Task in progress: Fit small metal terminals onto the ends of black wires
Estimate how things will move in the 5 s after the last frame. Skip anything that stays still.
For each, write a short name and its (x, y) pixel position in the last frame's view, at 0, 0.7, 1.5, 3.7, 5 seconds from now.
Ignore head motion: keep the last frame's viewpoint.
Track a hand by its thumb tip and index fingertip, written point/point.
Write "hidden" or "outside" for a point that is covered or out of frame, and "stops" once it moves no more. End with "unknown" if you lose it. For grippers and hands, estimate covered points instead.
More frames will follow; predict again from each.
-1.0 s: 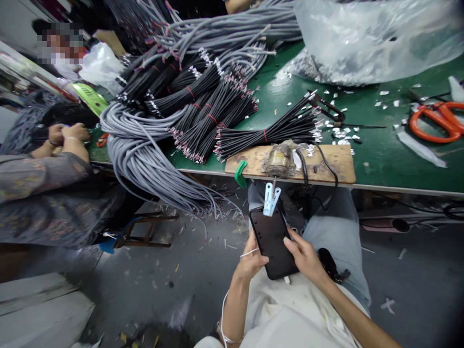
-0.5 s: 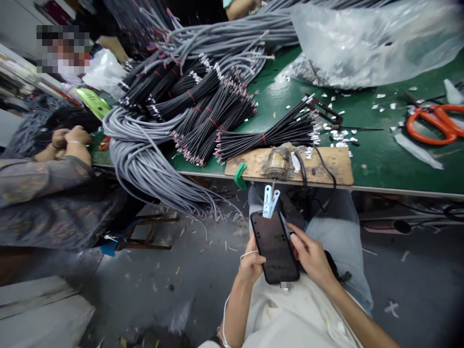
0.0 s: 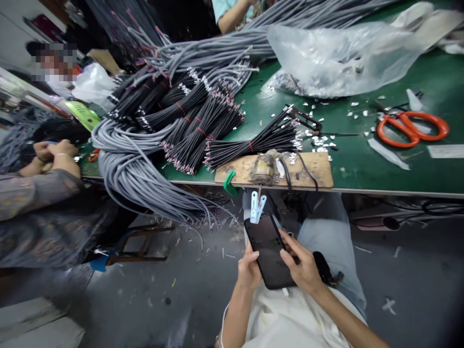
black smartphone: (270, 252) (273, 251) (282, 246) hidden hidden
left hand: (258, 253)/(258, 228) (260, 249)/(260, 227) (268, 241)/(270, 222) unknown
right hand: (283, 251)/(279, 230) (285, 252)/(282, 230) (282, 243)/(279, 223) (260, 280)/(265, 279) unknown

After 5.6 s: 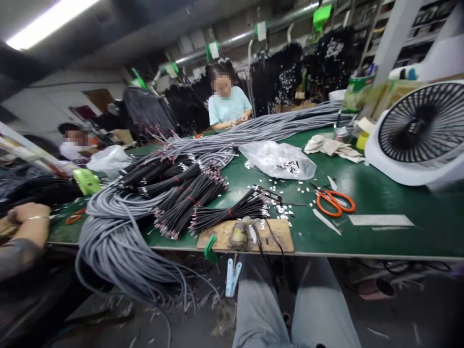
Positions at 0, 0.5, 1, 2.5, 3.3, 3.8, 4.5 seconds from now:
black tweezers: (272, 195) (272, 195) (276, 185) (272, 188) (273, 189) (271, 185) (294, 164)

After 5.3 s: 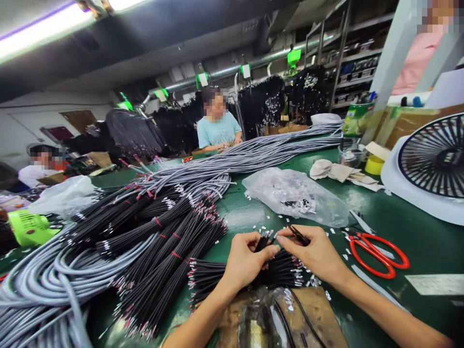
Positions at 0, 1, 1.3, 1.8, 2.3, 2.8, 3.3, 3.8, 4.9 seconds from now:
black tweezers: (299, 236) (294, 241) (299, 234) (299, 237) (329, 208) (289, 250) (292, 242) (292, 252) (292, 240)
small bunch of short black wires: (261, 244) (256, 240) (256, 239) (260, 243) (258, 237) (258, 234) (260, 240) (254, 242) (256, 245)
left hand: (279, 247)/(267, 255) (274, 239)/(264, 247) (274, 238)/(272, 251) (279, 243)/(275, 258) (273, 236)/(269, 248) (269, 236)/(266, 250) (272, 240)/(263, 253) (270, 241)/(257, 252) (276, 248)/(276, 260)
right hand: (279, 238)/(275, 243) (280, 236)/(272, 232) (281, 235)/(275, 227) (280, 235)/(279, 240) (315, 209)/(309, 209) (287, 248)/(275, 249) (283, 242)/(269, 231) (280, 252)/(266, 237) (277, 239)/(274, 237)

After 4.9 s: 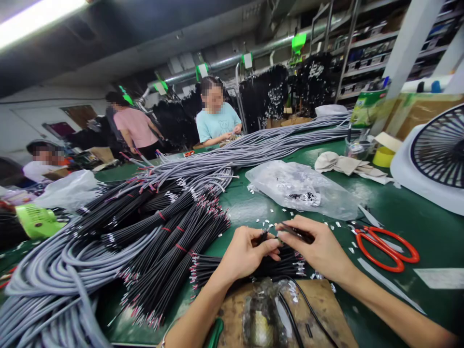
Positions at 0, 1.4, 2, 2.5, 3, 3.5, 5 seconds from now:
black tweezers: (298, 233) (299, 232) (302, 236) (301, 232) (325, 208) (296, 234) (295, 240)
left hand: (281, 240)/(281, 253) (276, 232)/(274, 234) (278, 234)/(270, 233) (284, 237)/(279, 251) (275, 233)/(263, 240) (273, 233)/(270, 241) (269, 232)/(258, 242)
right hand: (282, 232)/(279, 230) (285, 229)/(277, 217) (285, 229)/(277, 224) (285, 229)/(282, 230) (312, 209)/(306, 213) (289, 234)/(273, 221) (280, 233)/(271, 229)

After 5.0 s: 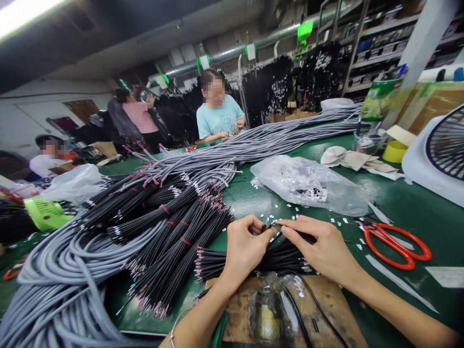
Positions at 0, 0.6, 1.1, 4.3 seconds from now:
left hand: (275, 227)/(264, 237) (284, 238)/(286, 245) (284, 236)/(272, 242) outside
right hand: (286, 228)/(276, 225) (285, 228)/(284, 233) (288, 231)/(286, 238) unknown

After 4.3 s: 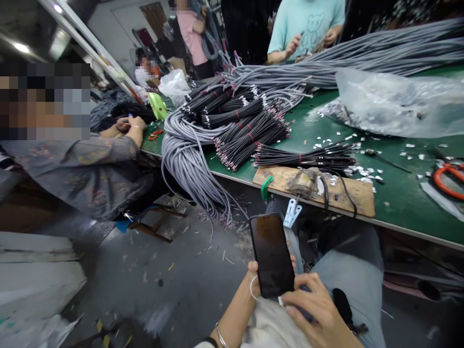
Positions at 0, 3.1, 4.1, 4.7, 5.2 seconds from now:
black smartphone: (272, 255) hidden (272, 276) (274, 259) (274, 258)
white wired earphones: (281, 301) hidden (342, 292) (287, 304) (306, 320)

